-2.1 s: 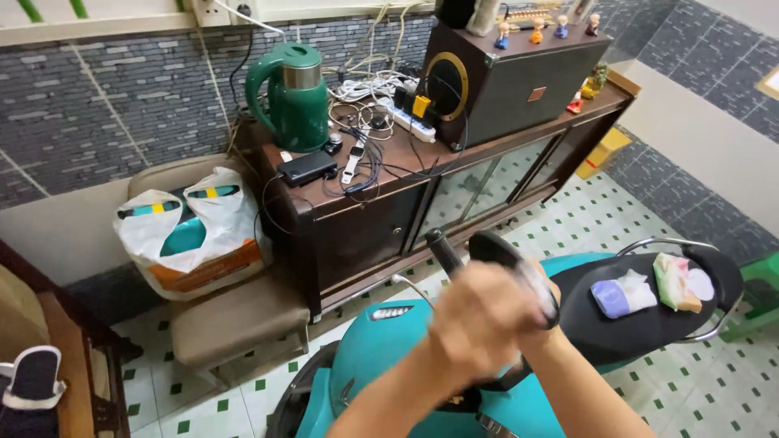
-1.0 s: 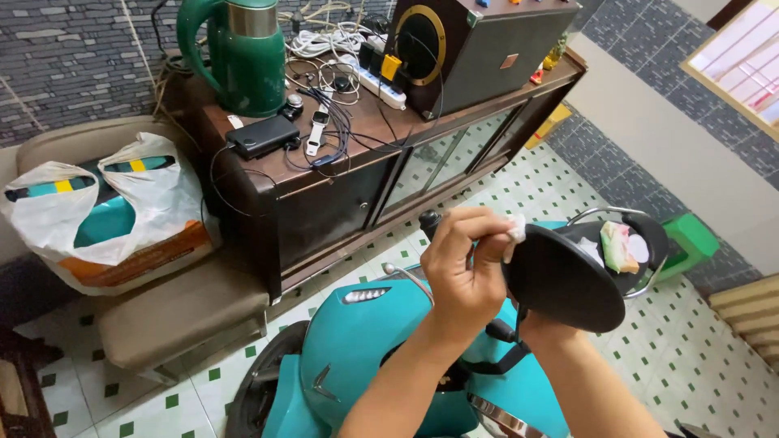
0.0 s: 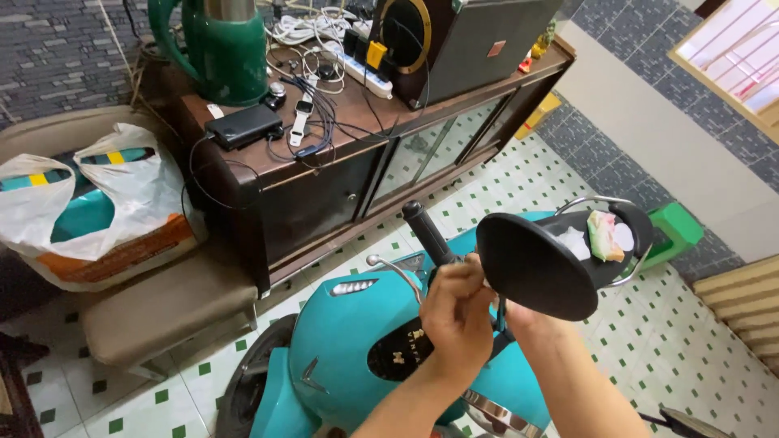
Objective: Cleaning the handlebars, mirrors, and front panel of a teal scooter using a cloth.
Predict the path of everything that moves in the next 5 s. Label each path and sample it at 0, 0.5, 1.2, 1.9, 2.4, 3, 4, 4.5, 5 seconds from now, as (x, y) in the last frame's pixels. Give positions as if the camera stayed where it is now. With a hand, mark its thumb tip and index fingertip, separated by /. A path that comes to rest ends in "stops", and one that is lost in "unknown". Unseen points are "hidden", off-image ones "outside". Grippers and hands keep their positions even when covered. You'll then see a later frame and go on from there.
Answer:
small white wipe: (486, 281) (499, 320) (538, 244) (505, 208) (476, 277) (497, 299) (600, 341) (603, 332) (584, 292)
left hand: (485, 281)/(484, 289) (495, 319)/(496, 320) (502, 255)/(533, 252) (487, 216)/(497, 213) (483, 289)/(491, 296) (496, 306)/(495, 307) (531, 284)/(562, 284) (594, 362)/(594, 327) (592, 341)/(604, 312)
right hand: (556, 254)/(525, 240) (550, 251)/(518, 239) (550, 259)/(520, 257) (533, 262)/(515, 263) (546, 255)/(527, 261) (527, 257)/(516, 265) (505, 274)/(507, 268) (503, 270)/(506, 267) (499, 268)/(501, 265)

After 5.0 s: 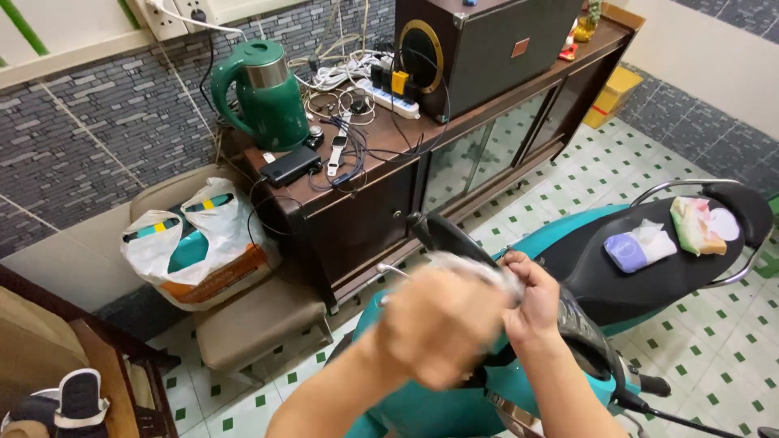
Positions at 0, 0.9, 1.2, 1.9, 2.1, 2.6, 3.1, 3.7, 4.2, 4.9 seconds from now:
small white wipe: (484, 273) (466, 290) (487, 301) (457, 313) (471, 254) (480, 301) (487, 338) (615, 410) (692, 390) (701, 356)
left hand: (485, 314)/(508, 290) (473, 309)/(492, 304) (483, 322)/(495, 308) (483, 335)/(482, 327) (455, 280)/(475, 262) (463, 256)/(469, 259) (484, 338)/(485, 340) (602, 422)/(605, 409) (653, 306)/(634, 304) (655, 322)/(640, 329)
right hand: (511, 268)/(512, 264) (509, 269)/(514, 264) (517, 264)/(508, 262) (520, 260)/(513, 261) (517, 254)/(511, 256) (516, 257)/(511, 261) (513, 299)/(498, 288) (620, 427)/(620, 410) (682, 391)/(691, 393) (703, 357)/(701, 352)

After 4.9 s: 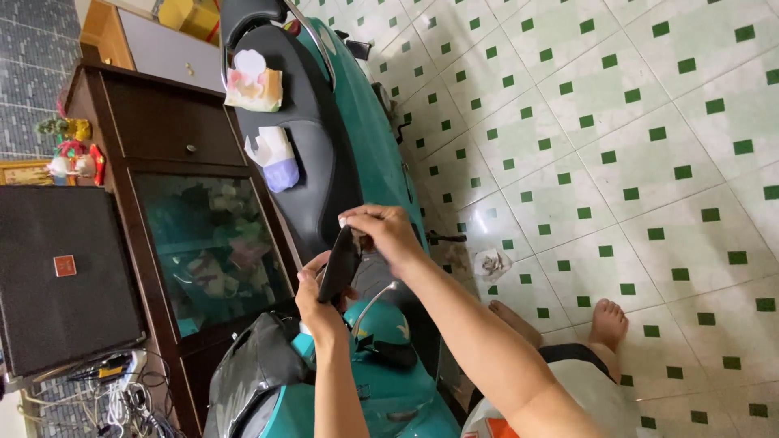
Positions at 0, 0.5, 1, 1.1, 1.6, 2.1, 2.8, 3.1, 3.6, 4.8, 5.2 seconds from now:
small white wipe: (346, 223) (352, 234) (324, 280) (316, 305) (317, 305) (333, 304) (350, 302) (325, 352) (305, 342) (341, 257) (348, 243)
left hand: (302, 273)/(329, 254) (283, 284)/(307, 267) (273, 285)/(307, 264) (273, 284)/(307, 264) (274, 286)/(308, 266) (274, 286)/(308, 265) (253, 393)/(253, 376) outside/(260, 434) (242, 431)/(249, 421) (339, 263)/(341, 261) (346, 246)/(348, 251)
right hand: (346, 222)/(342, 221) (363, 236)/(360, 240) (325, 291)/(309, 297) (326, 306)/(312, 307) (326, 317)/(315, 314) (361, 237)/(354, 251) (351, 296)/(352, 288) (331, 341)/(334, 348) (297, 360)/(297, 359) (320, 201)/(324, 207) (324, 191)/(328, 198)

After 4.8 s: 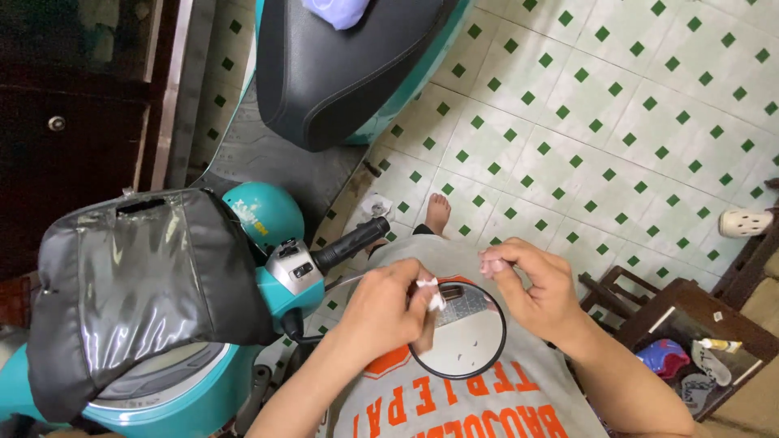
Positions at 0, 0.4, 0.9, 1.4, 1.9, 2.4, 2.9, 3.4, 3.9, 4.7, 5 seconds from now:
small white wipe: (432, 294) (450, 286) (504, 333) (437, 348) (442, 314) (485, 326) (494, 299) (438, 300) (427, 327) hidden hidden
left hand: (428, 300)/(427, 296) (449, 291)/(440, 291) (500, 327)/(491, 323) (431, 336)/(433, 341) (441, 322)/(437, 316) (474, 328)/(471, 321) (480, 306)/(478, 301) (425, 321)/(420, 299) (415, 329)/(415, 320) (447, 309)/(446, 264) (433, 368)/(442, 348)
right hand: (497, 261)/(485, 260) (497, 240)/(486, 241) (481, 237)/(468, 235) (476, 243)/(465, 241) (467, 243)/(454, 248) (467, 237)/(454, 241) (473, 236)/(462, 238) (469, 234)/(457, 232) (462, 231)/(451, 233) (453, 225)/(442, 223) (456, 221)/(445, 220)

